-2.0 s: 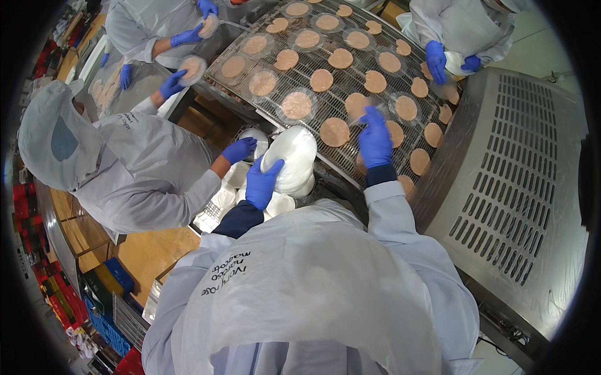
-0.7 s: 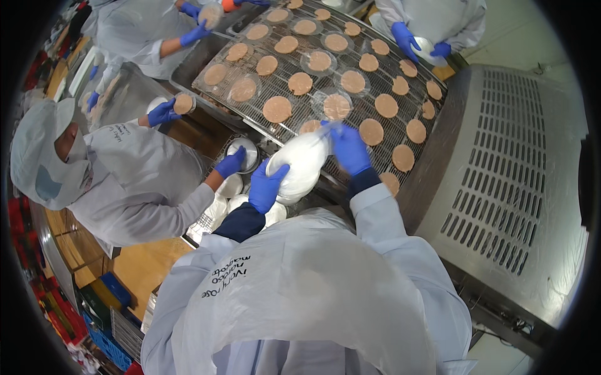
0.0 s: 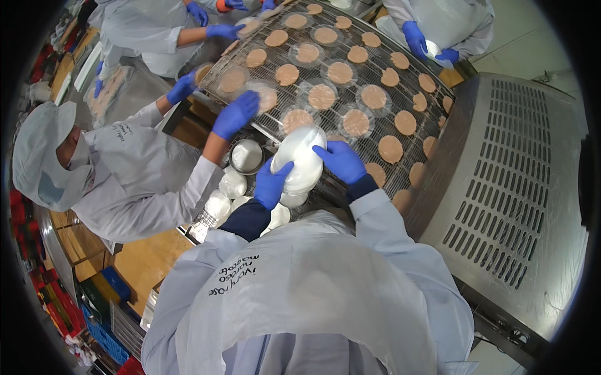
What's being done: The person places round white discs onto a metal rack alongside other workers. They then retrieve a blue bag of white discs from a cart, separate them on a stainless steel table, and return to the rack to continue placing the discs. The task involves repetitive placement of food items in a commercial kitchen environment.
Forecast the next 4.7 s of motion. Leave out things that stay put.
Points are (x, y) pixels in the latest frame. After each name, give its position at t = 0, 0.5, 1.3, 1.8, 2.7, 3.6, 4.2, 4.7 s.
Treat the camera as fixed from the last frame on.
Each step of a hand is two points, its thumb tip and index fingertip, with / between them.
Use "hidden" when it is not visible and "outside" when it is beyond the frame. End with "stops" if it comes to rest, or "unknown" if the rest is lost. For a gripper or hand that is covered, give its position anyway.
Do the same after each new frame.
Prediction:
stack of white discs: (300, 157) (310, 171) (325, 192) (332, 204) (377, 203) (389, 221) (391, 234) (401, 242)
left hand: (291, 165)/(287, 157) (296, 179)/(291, 171) (320, 197)/(314, 187) (326, 211)/(318, 202) (374, 212)/(366, 200) (385, 229)/(378, 219) (388, 244)/(378, 233) (399, 251)/(389, 242)
right hand: (323, 146)/(324, 144) (402, 127)/(402, 123) (398, 140)/(395, 135) (380, 157)/(374, 141) (394, 194)/(391, 188) (464, 182)/(464, 175) (425, 196)/(421, 190) (442, 184)/(438, 176)

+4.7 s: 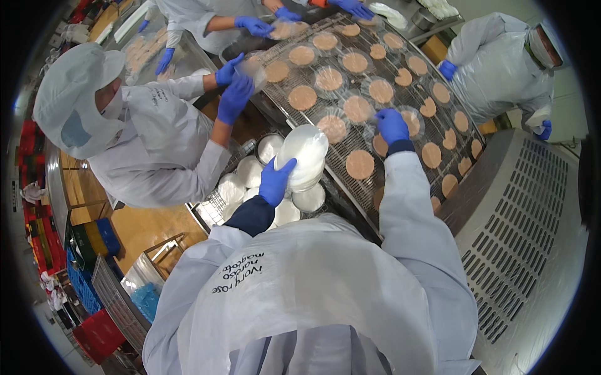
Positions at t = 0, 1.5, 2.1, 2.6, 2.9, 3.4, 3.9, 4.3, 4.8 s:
stack of white discs: (302, 156) (355, 210) (367, 225) (370, 241) (379, 261) (379, 267) (382, 275) (392, 280) (410, 293)
left hand: (295, 161)/(292, 153) (349, 213)/(345, 202) (360, 230)/(357, 218) (362, 248)/(356, 235) (374, 262)/(371, 249) (373, 272)/(369, 260) (376, 281)/(370, 269) (387, 283)/(383, 272) (408, 296)/(405, 285)
right hand: (380, 123)/(377, 115) (446, 183)/(446, 177) (454, 206)/(455, 201) (410, 230)/(406, 224) (410, 252)/(409, 241) (454, 238)/(455, 230) (461, 240)/(461, 232) (438, 252)/(438, 243) (464, 270)/(461, 264)

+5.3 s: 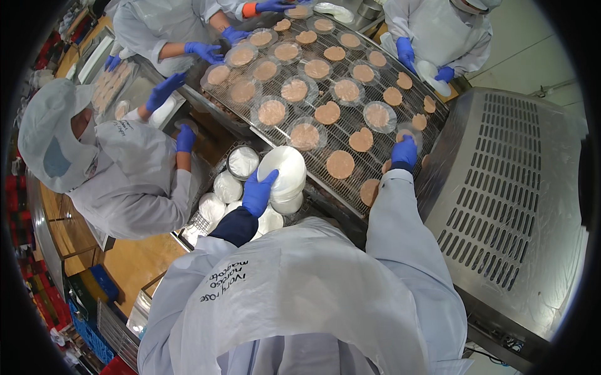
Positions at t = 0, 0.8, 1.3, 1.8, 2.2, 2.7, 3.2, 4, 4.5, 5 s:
stack of white discs: (283, 172) (300, 189) (333, 191) (334, 207) (352, 215) (357, 234) (371, 247) (389, 243) (398, 263) (398, 270)
translucent round sheet: hidden hidden (362, 184) (422, 184) (449, 184) stops
translucent round sheet: hidden hidden hidden hidden hidden (383, 216) (415, 233) stops
translucent round sheet: hidden hidden hidden hidden hidden hidden hidden hidden (420, 257) (419, 280)
left hand: (275, 173)/(273, 167) (296, 191)/(291, 182) (327, 193)/(322, 184) (328, 208)/(323, 200) (347, 219)/(342, 209) (351, 236)/(343, 227) (367, 248)/(360, 238) (385, 249)/(379, 239) (394, 265)/(388, 255) (395, 275)/(390, 266)
right hand: (395, 138)/(397, 133) (374, 157)/(373, 153) (364, 173)/(362, 171) (442, 159)/(442, 153) (435, 180)/(436, 175) (399, 211)/(396, 206) (408, 248)/(409, 238) (454, 207)/(457, 200) (422, 252)/(418, 249) (422, 279)/(417, 276)

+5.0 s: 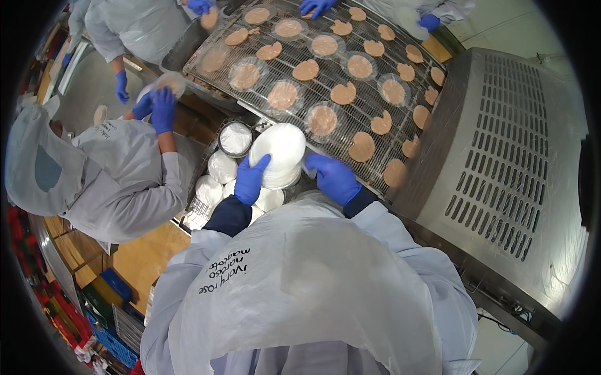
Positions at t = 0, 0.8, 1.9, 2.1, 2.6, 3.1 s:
stack of white discs: (278, 154) (314, 182) (350, 191) (354, 200) (356, 214) (369, 223)
translucent round sheet: (310, 167) (394, 170) stops
translucent round sheet: hidden hidden hidden (366, 182) (397, 214) (409, 221)
left hand: (269, 158)/(267, 150) (309, 180)/(305, 171) (343, 190)/(337, 181) (348, 199)/(341, 189) (351, 218)/(344, 207) (365, 228)/(357, 217)
right hand: (322, 170)/(310, 163) (378, 177)/(378, 170) (410, 147)/(408, 138) (374, 184)/(372, 175) (411, 208)/(408, 205) (416, 232)/(412, 225)

